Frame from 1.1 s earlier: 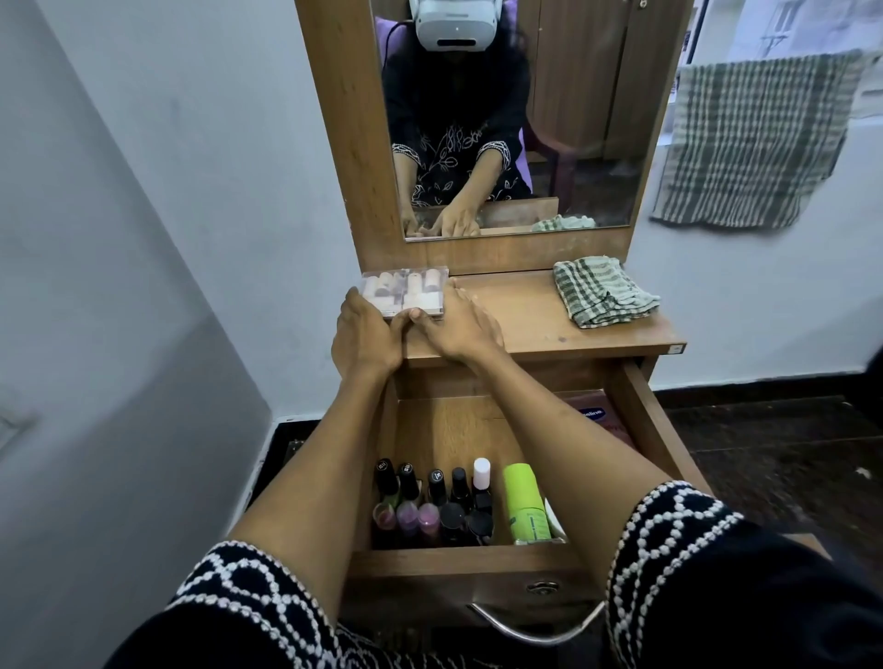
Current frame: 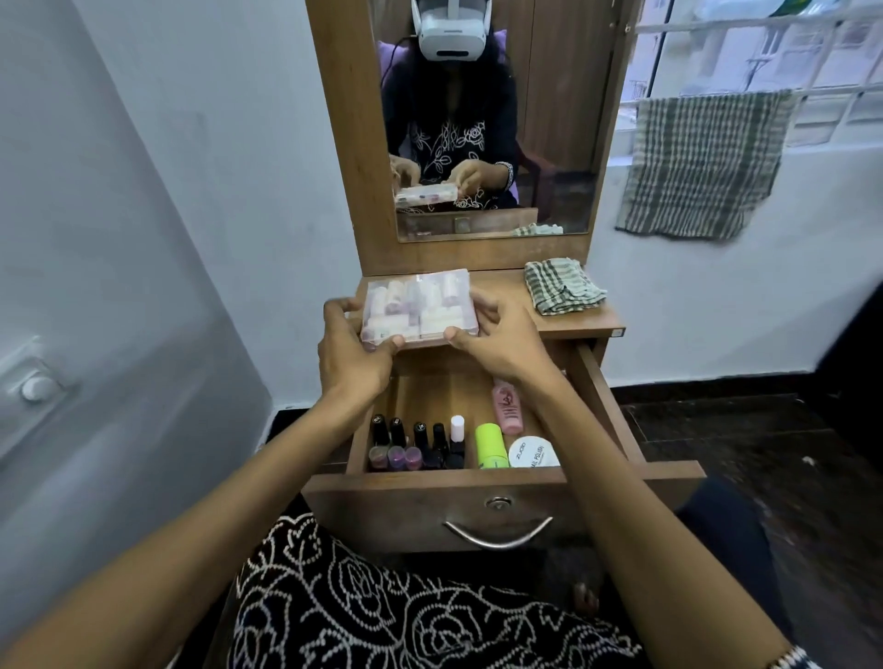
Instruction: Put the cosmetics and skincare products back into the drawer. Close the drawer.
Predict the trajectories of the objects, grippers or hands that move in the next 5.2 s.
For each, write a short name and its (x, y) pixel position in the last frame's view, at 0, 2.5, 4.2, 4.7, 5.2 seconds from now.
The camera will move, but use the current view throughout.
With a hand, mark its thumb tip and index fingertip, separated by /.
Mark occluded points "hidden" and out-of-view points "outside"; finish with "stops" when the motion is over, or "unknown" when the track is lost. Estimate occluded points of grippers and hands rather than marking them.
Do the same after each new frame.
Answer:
clear plastic box of press-on nails: (418, 308) (446, 399) (434, 408) stops
left hand: (398, 335)/(359, 301) (432, 400)/(419, 404) (334, 465)/(256, 493) (358, 466)/(306, 479) (363, 458)/(316, 466)
right hand: (450, 336)/(458, 296) (465, 401)/(471, 396) (675, 457)/(758, 473) (654, 459)/(694, 472) (649, 446)/(685, 458)

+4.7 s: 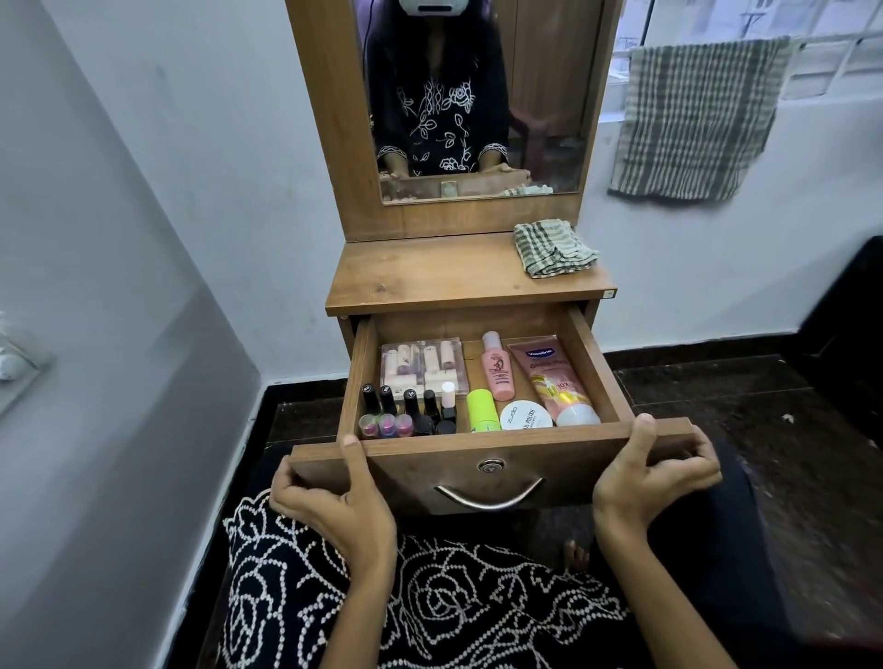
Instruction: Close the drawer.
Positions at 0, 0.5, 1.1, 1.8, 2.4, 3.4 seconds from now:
wooden drawer with curved metal handle: (490, 472) (489, 462) (482, 416) (476, 370) (471, 342) (470, 339)
left hand: (349, 433)/(296, 448) (352, 424)/(306, 434) (361, 377)/(316, 387) (365, 338)/(327, 347) (353, 337)/(338, 333) (372, 341)/(350, 338)
right hand: (644, 416)/(683, 427) (640, 404)/(675, 414) (608, 358)/(648, 366) (600, 347)/(626, 346) (583, 315)/(602, 317) (581, 314)/(592, 310)

